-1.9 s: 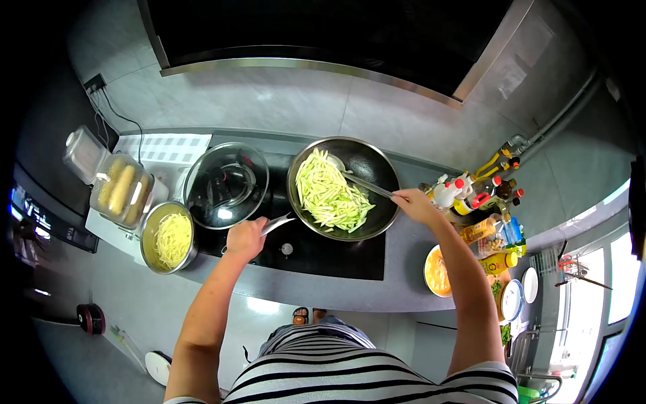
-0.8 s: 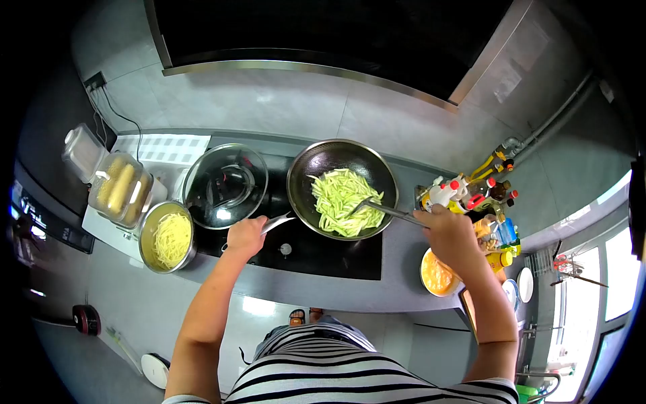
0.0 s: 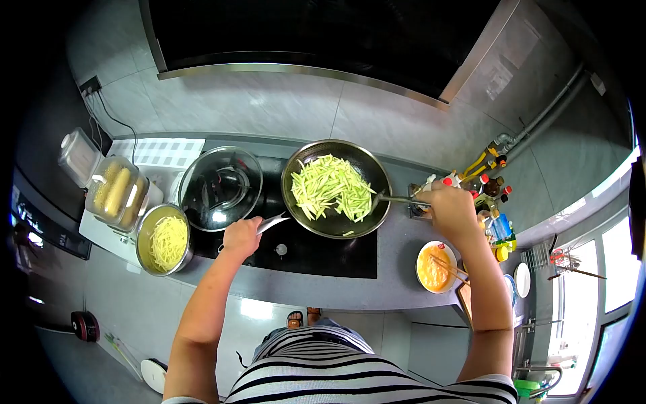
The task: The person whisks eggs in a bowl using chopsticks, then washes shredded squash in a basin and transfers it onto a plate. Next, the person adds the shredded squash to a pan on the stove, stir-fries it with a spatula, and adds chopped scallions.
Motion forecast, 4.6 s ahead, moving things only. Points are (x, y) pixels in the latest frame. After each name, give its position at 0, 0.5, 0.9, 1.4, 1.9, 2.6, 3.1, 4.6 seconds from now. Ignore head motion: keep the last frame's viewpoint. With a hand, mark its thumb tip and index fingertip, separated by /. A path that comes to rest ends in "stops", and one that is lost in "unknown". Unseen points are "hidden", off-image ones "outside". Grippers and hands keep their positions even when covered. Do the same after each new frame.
metal spatula: (402, 200) (382, 194) (383, 189) (343, 173) (389, 216) (372, 218) (373, 239) (381, 243)
shredded green squash: (331, 187) (326, 186) (323, 193) (322, 198) (340, 202) (337, 189) stops
left hand: (259, 234)/(258, 225) (259, 234)/(258, 224) (257, 234)/(259, 224) (257, 234)/(259, 223) (258, 234)/(259, 224) (265, 235)/(264, 207) (372, 263)/(384, 241) (486, 297)/(490, 287)
right hand: (434, 208)/(420, 198) (399, 201)/(408, 202) (416, 203)/(419, 202) (376, 177)/(376, 173) (430, 232)/(421, 218) (400, 245)/(395, 228) (397, 278)/(406, 255) (493, 299)/(490, 298)

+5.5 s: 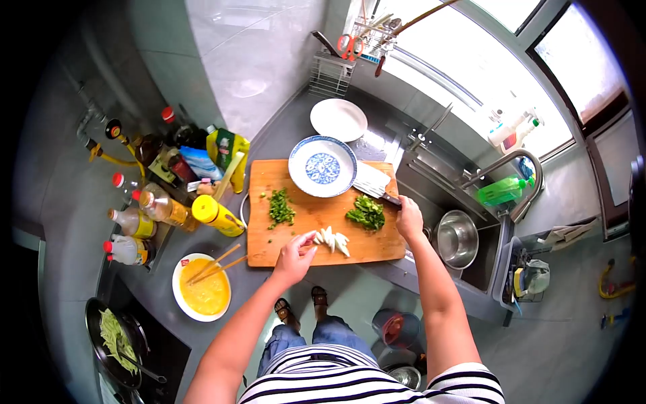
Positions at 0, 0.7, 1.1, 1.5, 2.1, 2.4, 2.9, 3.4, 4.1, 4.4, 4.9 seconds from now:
cleaver with black handle: (376, 185) (360, 212) (318, 233) (308, 227) (304, 236) (299, 248) (244, 259) (116, 332) (96, 322) (110, 315) (112, 326)
chopped scallions: (280, 207) (280, 207) (284, 211) (289, 213) (287, 220) (286, 227) (201, 271) (82, 368) hidden hidden hidden
left hand: (315, 249)/(315, 232) (296, 203)/(291, 191) (280, 190)/(280, 183) (288, 197)/(288, 190) (292, 216)/(289, 210) (294, 222)/(289, 217) (218, 252)/(214, 251) (90, 327)/(89, 329) (80, 343)/(75, 334) (89, 339)/(89, 331) (109, 366)/(104, 356)
right hand: (400, 211)/(400, 196) (387, 237)/(387, 235) (325, 259)/(328, 263) (310, 253)/(312, 258) (306, 263)/(309, 266) (298, 270)/(301, 274) (255, 302)/(261, 305) (117, 357)/(123, 359) (101, 352)/(106, 349) (112, 347)/(117, 345) (117, 355)/(122, 353)

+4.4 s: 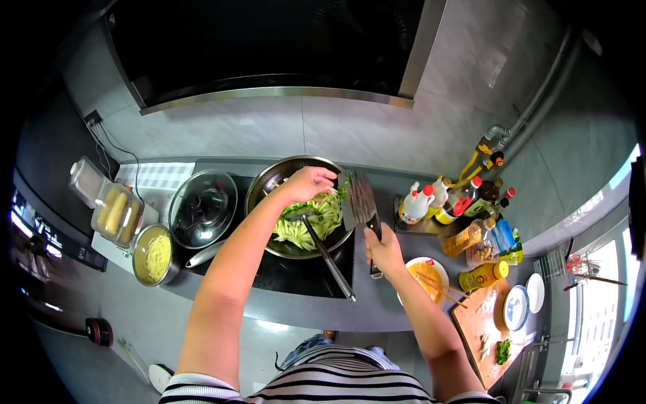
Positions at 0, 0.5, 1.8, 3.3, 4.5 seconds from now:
cleaver with black handle: (362, 206) (345, 214) (384, 229) (520, 317) (468, 336)
left hand: (330, 183)/(335, 180) (294, 211)/(294, 198) (314, 201)/(325, 193) (486, 318)/(489, 309) (269, 220)/(271, 212)
right hand: (365, 229)/(371, 237) (355, 237)/(361, 243) (378, 246)/(381, 255) (493, 335)/(501, 327) (338, 276)/(338, 249)

